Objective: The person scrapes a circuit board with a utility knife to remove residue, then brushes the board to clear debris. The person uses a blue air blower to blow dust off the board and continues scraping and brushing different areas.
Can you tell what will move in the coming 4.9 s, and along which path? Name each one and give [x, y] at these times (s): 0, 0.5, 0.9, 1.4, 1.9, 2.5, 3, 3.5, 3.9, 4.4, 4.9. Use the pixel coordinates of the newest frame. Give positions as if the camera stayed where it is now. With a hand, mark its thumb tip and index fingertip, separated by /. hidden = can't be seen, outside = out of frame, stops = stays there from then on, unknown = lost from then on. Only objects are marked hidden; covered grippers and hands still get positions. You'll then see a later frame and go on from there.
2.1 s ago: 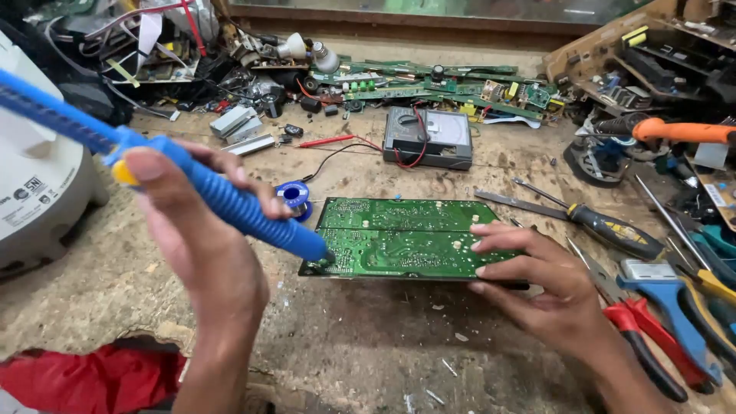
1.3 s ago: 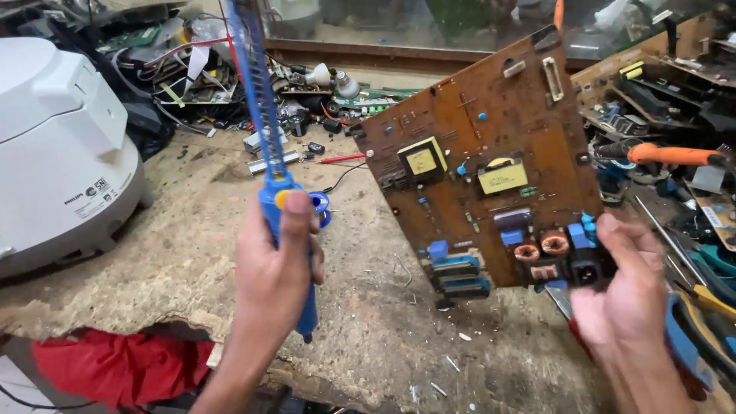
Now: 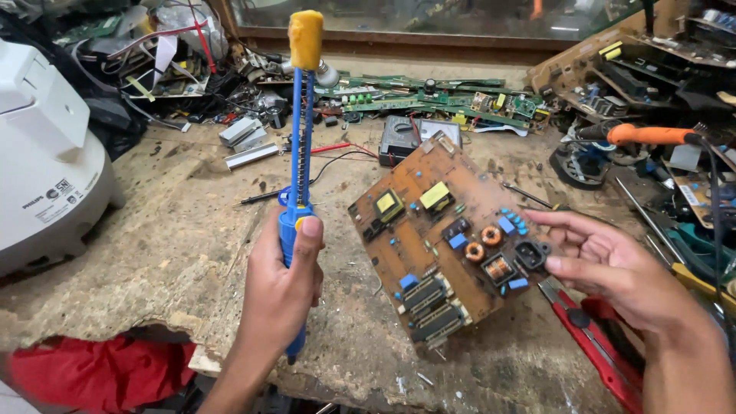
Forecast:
blue desoldering pump: [298, 216] [321, 213] [363, 138] [362, 142] stops
brown and green circuit board: [443, 239] [389, 285] [381, 285] [382, 275] [381, 279] [373, 276] [381, 282] [385, 285] [382, 284] [387, 287] [389, 286]
dark cylindrical capacitor: [455, 228] [408, 279] [408, 279] hidden hidden hidden hidden hidden hidden hidden hidden
left hand: [312, 223]/[314, 238] [337, 224]/[344, 235] [370, 132]/[388, 159] [371, 135]/[384, 157] [366, 138]/[384, 162] [366, 142]/[382, 164] [369, 144]/[385, 167] stops
right hand: [549, 266]/[524, 214] [495, 341]/[463, 301] [431, 284]/[386, 271] [426, 296]/[389, 289] [427, 291]/[392, 287] [420, 292]/[390, 288] [431, 314]/[396, 290] [434, 312]/[410, 297] [433, 314]/[399, 301] [416, 327]/[409, 308] [405, 317]/[410, 310]

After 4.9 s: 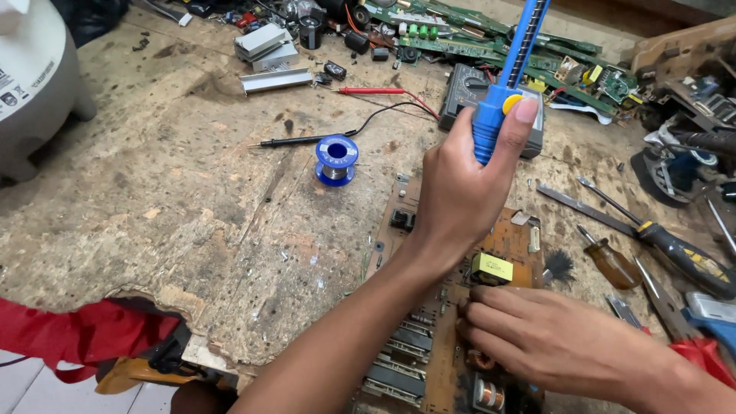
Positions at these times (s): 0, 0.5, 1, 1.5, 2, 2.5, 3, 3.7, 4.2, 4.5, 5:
blue desoldering pump: [498, 110] [488, 108] [492, 106] [507, 112] [522, 118] [532, 121] [532, 122] [529, 123] [529, 124] stops
dark cylindrical capacitor: hidden [514, 317] [510, 303] [508, 298] [501, 299] [499, 309] [504, 287] [506, 285] [506, 293] [504, 298] [505, 289]
left hand: [525, 120]/[512, 152] [516, 115]/[506, 151] [523, 117]/[513, 143] [536, 127]/[521, 153] [553, 137]/[527, 164] [563, 141]/[531, 167] [563, 146]/[533, 169] [559, 145]/[526, 168] [560, 149]/[533, 169] stops
right hand: [478, 346]/[482, 335] [519, 329]/[501, 300] [516, 307]/[502, 286] [508, 307]/[504, 296] [509, 305]/[493, 288] [505, 317]/[497, 297] [512, 288]/[498, 279] [523, 276]/[504, 268] [516, 298]/[500, 280] [517, 310]/[502, 284] [518, 288]/[500, 282]

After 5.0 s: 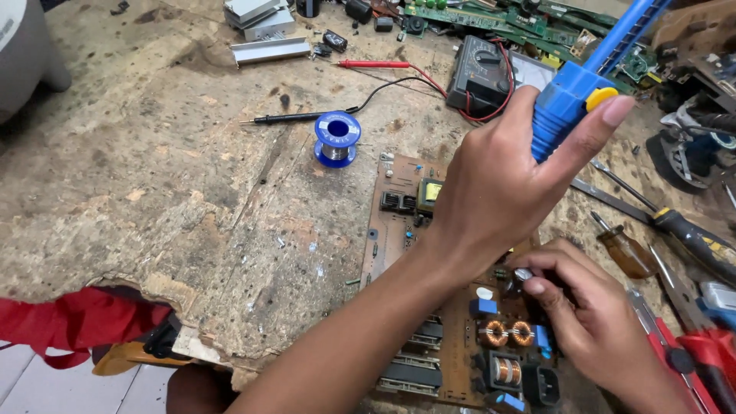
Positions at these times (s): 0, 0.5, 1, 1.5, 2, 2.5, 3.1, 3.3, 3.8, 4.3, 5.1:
blue desoldering pump: [572, 97] [570, 96] [569, 93] [571, 93] [576, 95] [540, 75] [520, 61] [477, 41] outside outside [487, 47]
dark cylindrical capacitor: [519, 278] [514, 288] [514, 270] [543, 259] [575, 248] [540, 258] [538, 256] [555, 250] [474, 173] [414, 136] [312, 72]
left hand: [609, 124]/[565, 151] [606, 129]/[567, 152] [603, 122]/[562, 149] [613, 117]/[559, 150] [612, 118]/[563, 151] [571, 95]/[542, 126] [549, 68]/[523, 105] [511, 46]/[498, 82] outside/[343, 4] outside/[342, 17] [476, 18]/[481, 87]
right hand: [533, 278]/[513, 271] [510, 308]/[507, 273] [521, 267]/[513, 274] [515, 269]/[521, 278] [594, 237]/[570, 238] [566, 267]/[545, 237] [569, 272]/[558, 246] [583, 258]/[582, 237] [480, 175]/[481, 164] [463, 151]/[462, 137] [596, 217]/[585, 199]

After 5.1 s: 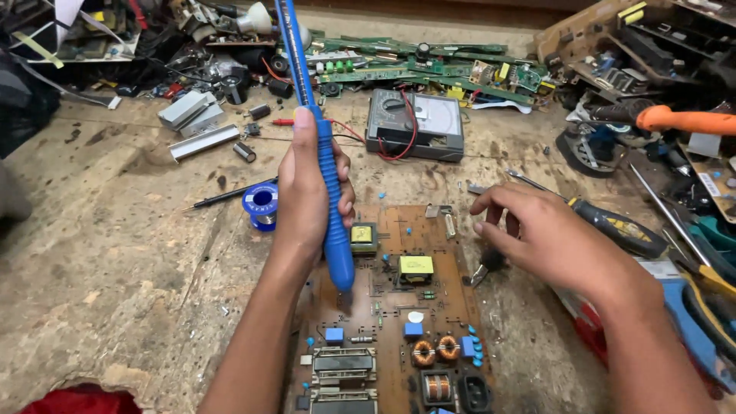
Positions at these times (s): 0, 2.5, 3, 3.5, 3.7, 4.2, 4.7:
blue desoldering pump: [319, 132] [445, 187] stops
brown and green circuit board: [391, 306] [436, 367] [454, 372] [444, 393] [430, 381] [444, 388] [446, 384]
red utility knife: [610, 345] [610, 345] [610, 345] [610, 345] [610, 345] [606, 344] outside
left hand: [302, 116]/[338, 155] outside outside/[378, 352] outside outside outside outside

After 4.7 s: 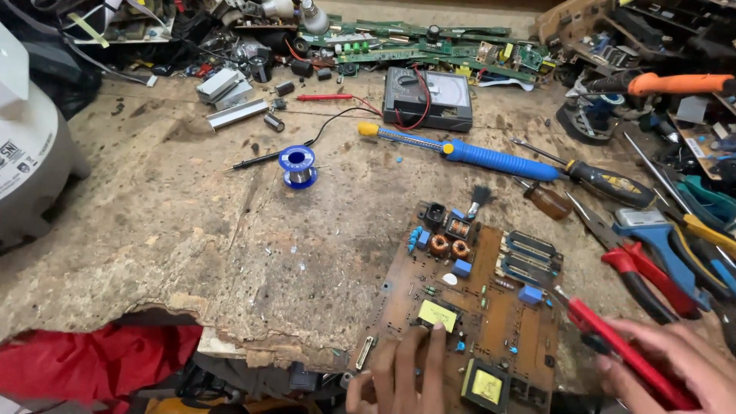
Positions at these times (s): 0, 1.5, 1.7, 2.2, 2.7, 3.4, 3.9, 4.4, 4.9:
brown and green circuit board: [462, 316] [450, 293] stops
red utility knife: [615, 343] [464, 295] [463, 293] [482, 303] [466, 294] [455, 279] [463, 280] [458, 283] [457, 283]
left hand: [440, 362]/[441, 331] [421, 252]/[422, 224] stops
right hand: [595, 369]/[608, 312] [494, 333]/[479, 300] [503, 337]/[492, 304] [518, 352]/[519, 328] [508, 341]/[503, 319] [511, 327]/[492, 291] [518, 328]/[498, 295] [516, 332]/[496, 295] [511, 331]/[492, 298]

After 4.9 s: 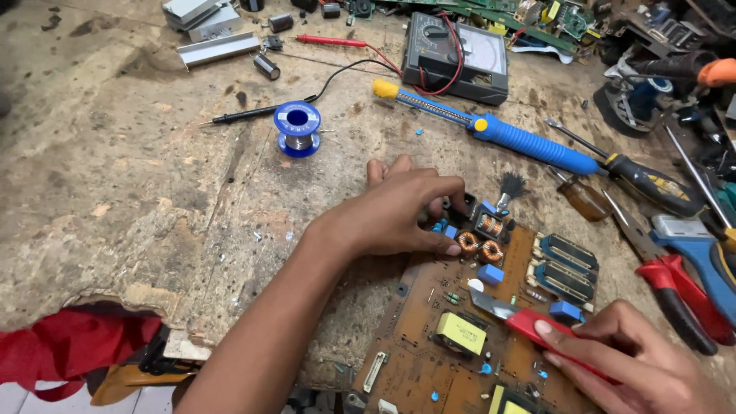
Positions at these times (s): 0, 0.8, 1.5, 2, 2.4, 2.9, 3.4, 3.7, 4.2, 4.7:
right hand: [553, 359]/[536, 321] [548, 360]/[538, 320] [546, 361]/[536, 323] [546, 362]/[532, 325] [546, 367]/[532, 323] [547, 364]/[539, 324] [552, 373]/[540, 338] [555, 375]/[545, 331] [552, 367]/[532, 322] [557, 372]/[545, 336]

